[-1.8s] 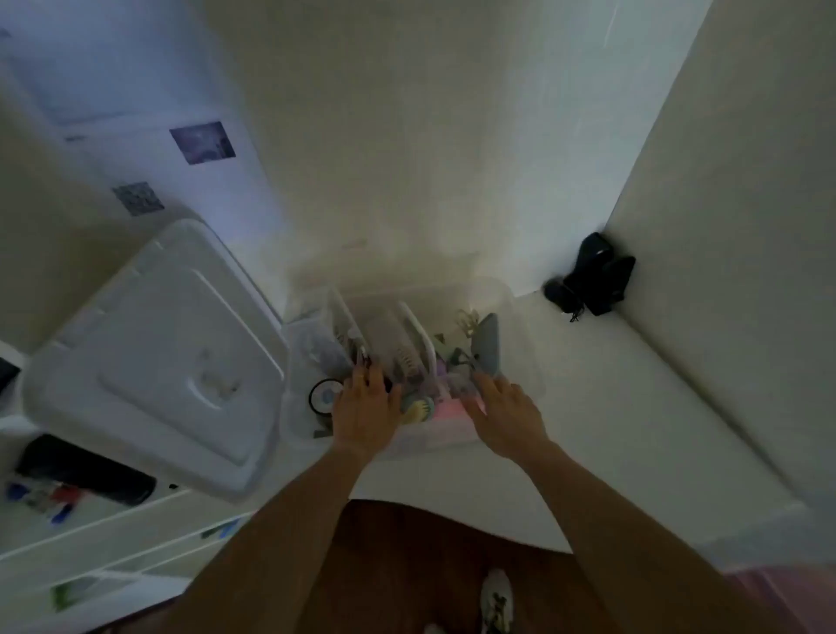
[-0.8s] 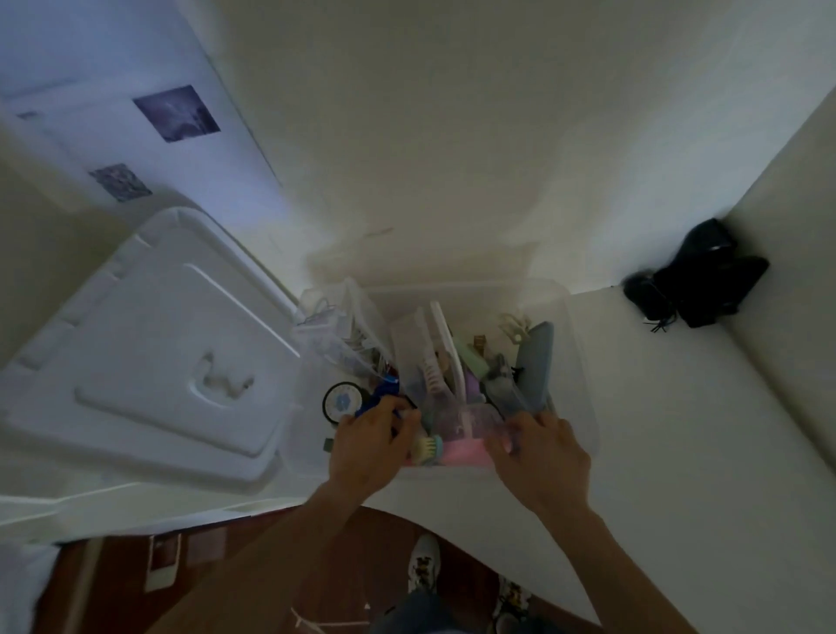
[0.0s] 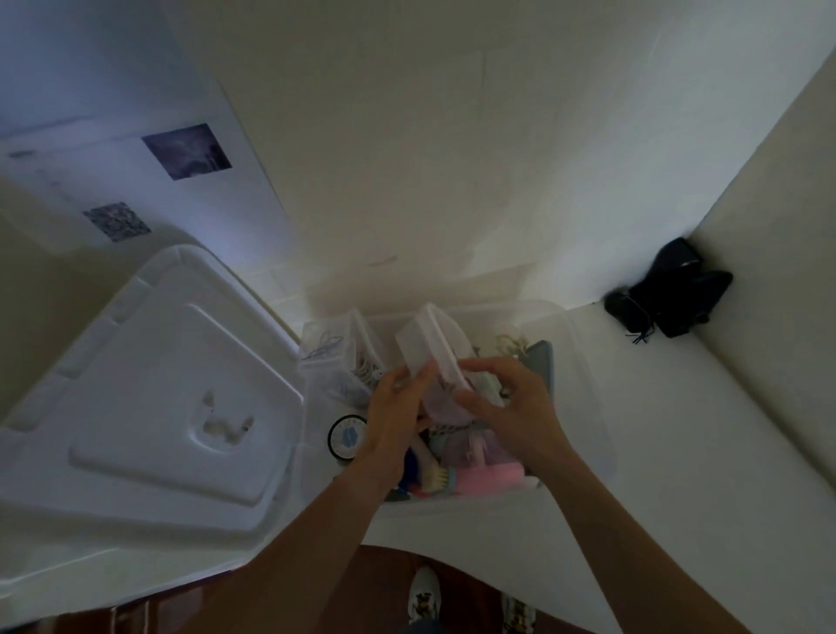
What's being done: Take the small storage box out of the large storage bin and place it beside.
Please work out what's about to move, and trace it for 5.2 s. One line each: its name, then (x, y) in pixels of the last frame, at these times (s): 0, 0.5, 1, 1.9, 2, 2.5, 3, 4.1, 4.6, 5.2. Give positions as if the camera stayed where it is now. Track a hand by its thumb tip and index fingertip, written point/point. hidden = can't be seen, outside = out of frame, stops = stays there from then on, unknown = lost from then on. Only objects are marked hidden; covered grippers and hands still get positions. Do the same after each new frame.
small clear hair-clip box: (434, 359) (549, 349) (655, 388) (633, 420) (633, 420) (633, 420) (633, 420) (633, 420) (633, 420) (619, 401)
clear plastic lid: (448, 350) (559, 343) (657, 383) (638, 418) (638, 418) (638, 418) (638, 418) (638, 418) (638, 418) (620, 397)
small clear rectangular box: (509, 353) hidden hidden (514, 374) (512, 374) (519, 357) (583, 354) (694, 486) (721, 487) (742, 485)
blue-grey lid: (539, 366) (539, 366) (539, 366) (539, 369) (538, 368) (577, 338) (648, 363) (751, 485) (741, 479) (760, 471)
black looped hair claw: hidden hidden hidden (525, 392) (525, 392) (525, 344) (591, 358) (706, 459) (698, 452) (623, 406)
left hand: (431, 361)/(425, 366) (531, 375)/(541, 373) (555, 452)/(543, 411) (528, 432)/(514, 398) (516, 414)/(506, 400) (512, 393)/(503, 404) (595, 400)/(577, 404) (698, 473)/(692, 477) (694, 473)/(697, 481) (645, 422)/(606, 423)
right hand: (458, 391)/(461, 366) (536, 409)/(601, 325) (629, 422)/(687, 380) (534, 401)/(537, 390) (534, 406)/(533, 396) (602, 376)/(602, 326) (698, 376)/(696, 361) (790, 509)/(777, 509) (792, 496)/(802, 477) (626, 432)/(637, 404)

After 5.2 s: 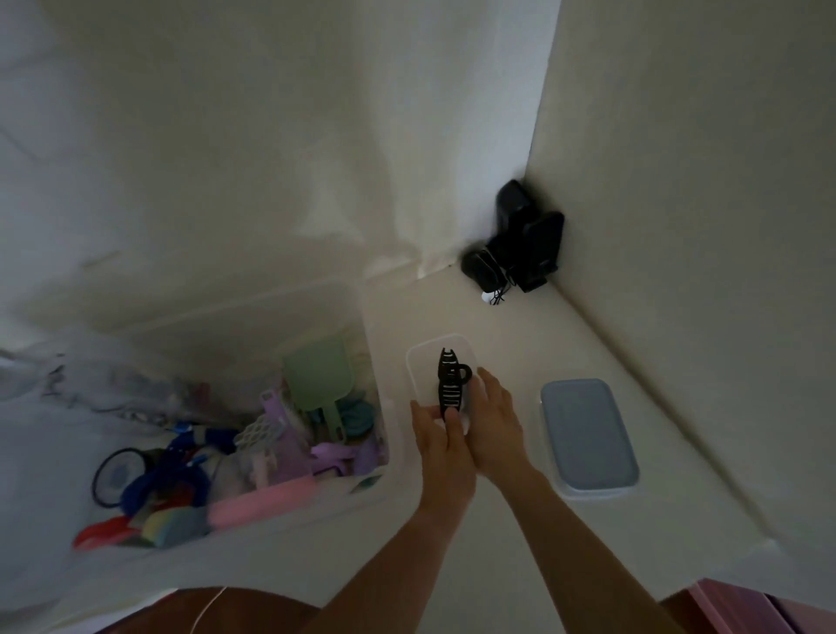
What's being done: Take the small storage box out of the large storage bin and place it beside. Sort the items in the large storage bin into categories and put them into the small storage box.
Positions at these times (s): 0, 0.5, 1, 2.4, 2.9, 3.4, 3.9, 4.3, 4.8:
small clear hair-clip box: (440, 376) (463, 393) stops
clear plastic lid: (440, 373) (483, 382) (520, 371) (466, 390) stops
black looped hair claw: (451, 380) (434, 396) (454, 387) stops
small green dustpan: (319, 374) (319, 374) (319, 374) (301, 352) (308, 324) (475, 313) (592, 476) (510, 513) (491, 484)
round pink-lidded container: (260, 495) (260, 495) (260, 495) (260, 495) (217, 441) (327, 395) (504, 543) (425, 515) (416, 514)
left hand: (449, 401)/(429, 403) (434, 423)/(432, 421) (470, 420)/(442, 409) (263, 416)/(264, 394) (214, 468)/(231, 400) (265, 334)/(311, 374) (487, 498)/(486, 527) (404, 501)/(408, 521) (363, 545)/(371, 550)
right hand: (446, 412)/(463, 377) (460, 424)/(485, 386) (523, 397)/(526, 385) (312, 376)/(326, 371) (325, 341)/(340, 336) (516, 359)/(498, 359) (651, 515)/(636, 507) (552, 541)/(544, 537) (502, 506)/(522, 483)

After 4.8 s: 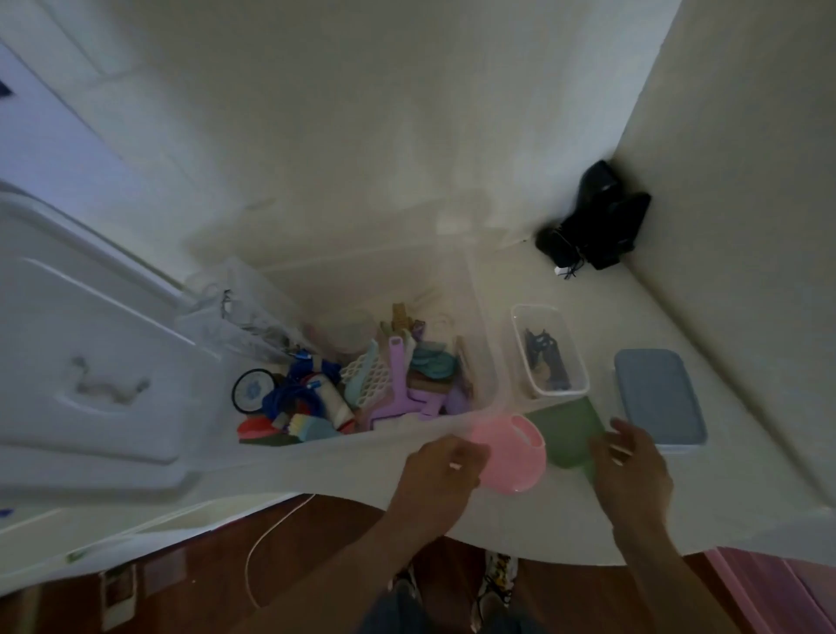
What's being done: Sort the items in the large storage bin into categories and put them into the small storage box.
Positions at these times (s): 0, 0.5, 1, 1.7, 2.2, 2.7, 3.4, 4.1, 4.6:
purple lint roller with brown roll: (438, 391) (413, 387) (452, 312) (688, 279) (610, 299) (606, 312) stops
purple lint roller with white roll: (401, 395) (391, 398) (378, 300) (651, 284) (609, 323) (619, 330) stops
small green brush with white bristles: (408, 349) (408, 349) (408, 349) (408, 349) (408, 349) (408, 349) (405, 352) (434, 315) (625, 419)
left hand: (482, 450)/(485, 457) (388, 350)/(401, 336) (383, 291)/(376, 283) (623, 417)/(657, 390) (631, 451)/(647, 427) (642, 417)/(654, 381) (390, 381)/(382, 341) (385, 303)/(383, 265) (614, 474)/(615, 476)
right hand: (593, 438)/(609, 423) (412, 396)/(421, 389) (461, 327)/(466, 344) (686, 332)/(696, 308) (658, 330)/(641, 293) (689, 334)/(689, 315) (416, 370)/(426, 345) (440, 307)/(447, 310) (693, 411)/(707, 410)

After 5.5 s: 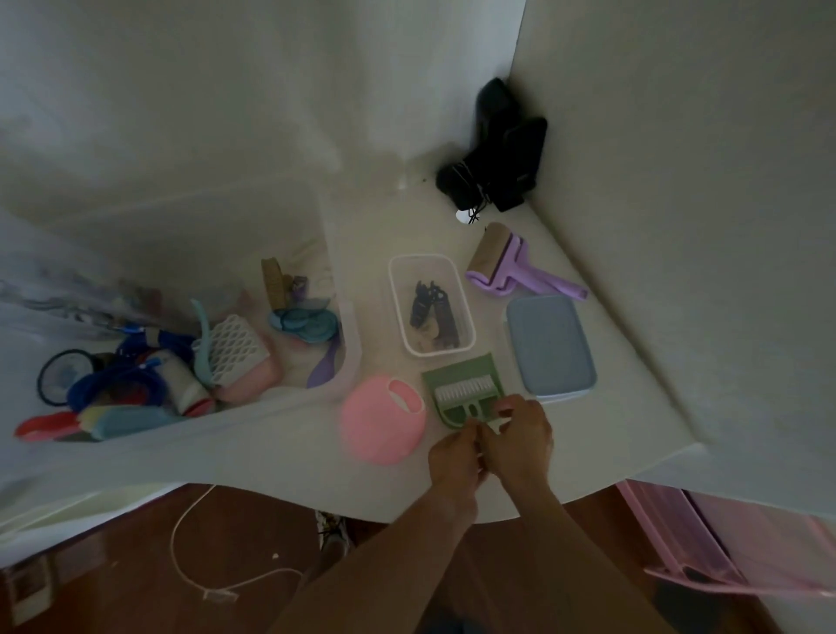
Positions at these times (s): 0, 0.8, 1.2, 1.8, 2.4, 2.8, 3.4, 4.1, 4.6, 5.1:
small clear rectangular box: (546, 353) (540, 337) (492, 354) (285, 334) (133, 319) (143, 319) (153, 294) (155, 290) (172, 304) (173, 300)
blue-grey lid: (550, 344) (544, 333) (514, 334) (544, 352) (522, 351) stops
blue gourd-shaped plastic case: (306, 323) (306, 323) (306, 323) (306, 323) (306, 323) (288, 322) (200, 268) (165, 312) (198, 324) (199, 321)
left hand: (472, 424)/(486, 435) (474, 435)/(474, 436) (471, 350)/(510, 374) (233, 311)/(298, 302) (76, 316)/(117, 316) (92, 307)/(116, 313) (94, 276)/(124, 286) (105, 294)/(141, 294) (142, 315)/(137, 299) (144, 309)/(137, 299)
right hand: (481, 423)/(492, 411) (503, 377)/(557, 318) (459, 409)/(531, 302) (547, 376)/(570, 364) (268, 301)/(268, 287) (277, 326)/(293, 302) (180, 267)/(171, 242) (122, 311)/(136, 282) (277, 368)/(288, 343) (340, 332)/(333, 315)

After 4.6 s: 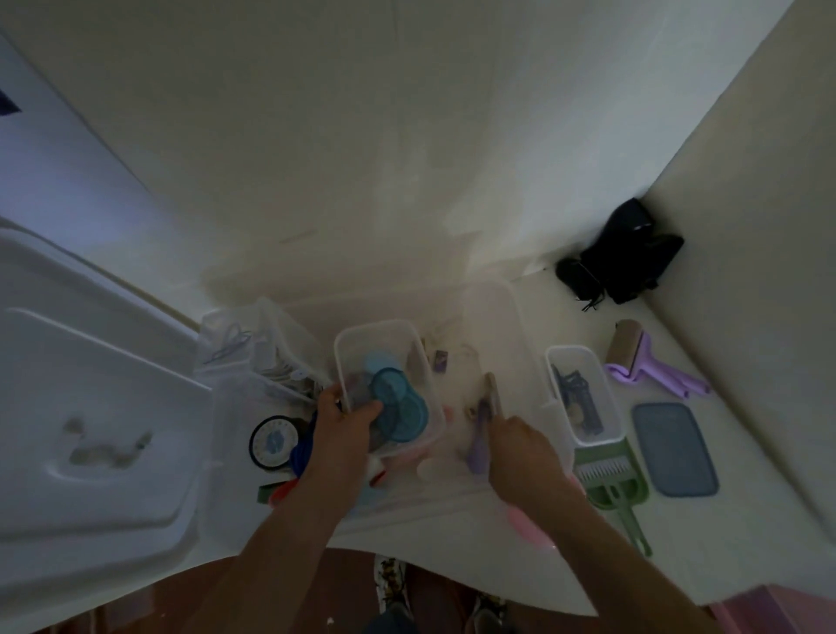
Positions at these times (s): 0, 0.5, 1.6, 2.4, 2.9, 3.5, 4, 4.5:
small clear rectangular box: (389, 386) (385, 381) (416, 383) (385, 387) (371, 391) (377, 394) (388, 401) (372, 405)
blue gourd-shaped plastic case: (396, 401) (393, 398) (409, 409) (397, 402) (384, 407) (391, 411) (400, 417) (385, 419)
slim clear plastic case: (492, 396) (492, 396) (437, 392) (369, 398) (350, 399) (356, 404) (365, 407) (349, 407)
tiny yellowish trinket: (472, 412) (472, 412) (472, 412) (472, 412) (457, 388) (434, 352) (406, 364) (387, 373)
left hand: (379, 398)/(360, 379) (376, 392)/(355, 378) (393, 375)/(393, 382) (370, 381)/(359, 375) (355, 384)/(345, 378) (367, 378)/(358, 376) (367, 385)/(371, 387) (353, 391)/(356, 396)
right hand: (488, 454)/(487, 428) (504, 413)/(497, 398) (417, 418)/(474, 421) (486, 407)/(487, 385) (463, 404)/(464, 399) (433, 360)/(434, 341) (473, 361)/(464, 339) (452, 371)/(455, 354)

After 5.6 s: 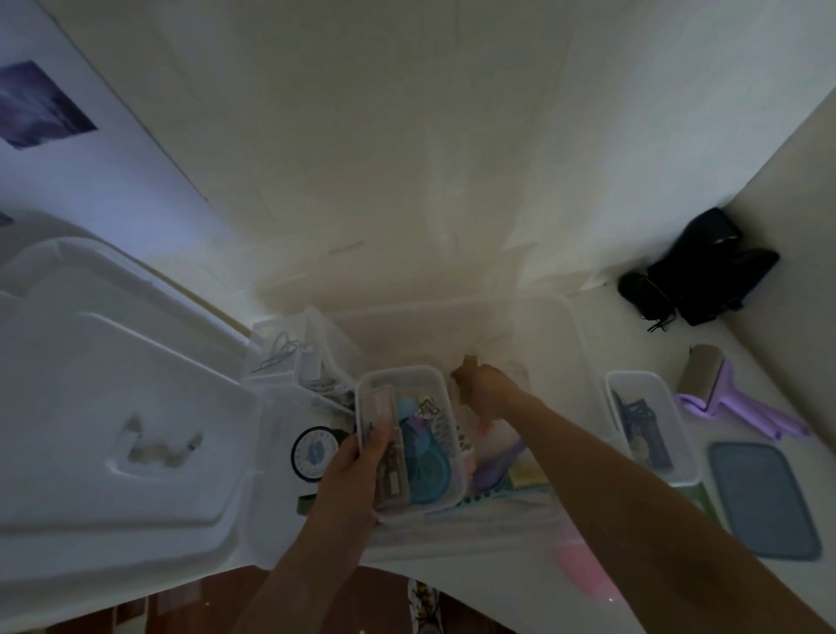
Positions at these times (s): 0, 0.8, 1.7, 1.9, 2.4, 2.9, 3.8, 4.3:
small clear hair-clip box: (649, 427) (649, 427) (649, 427) (646, 420) (658, 429) (787, 462) (478, 475) (467, 477)
clear plastic lid: (653, 426) (653, 426) (653, 426) (650, 415) (699, 395) outside (642, 426) (645, 430)
small clear rectangular box: (410, 441) outside outside stops
black looped hair claw: (630, 417) (630, 417) (630, 417) (630, 417) (648, 410) (745, 417) (449, 430) (447, 436)
blue gourd-shaped plastic case: (425, 459) outside outside outside stops
slim clear plastic case: (385, 447) outside outside stops
tiny yellowish trinket: (428, 408) outside hidden hidden hidden hidden hidden hidden
tiny purple block: (417, 425) outside outside outside outside outside hidden hidden
tan hair claw: (466, 376) outside outside (743, 454) (775, 422) (718, 433) (533, 468) (486, 458)
left hand: (387, 422)/(396, 426) outside (683, 465)/(617, 463) (641, 447)/(621, 454) (650, 445)/(639, 441) (812, 454)/(747, 448) (463, 477)/(446, 458) (457, 478)/(438, 457)
right hand: (471, 397)/(458, 374) outside outside (680, 452)/(714, 467) (704, 418)/(726, 433) outside (502, 499)/(512, 426) (472, 489)/(480, 445)

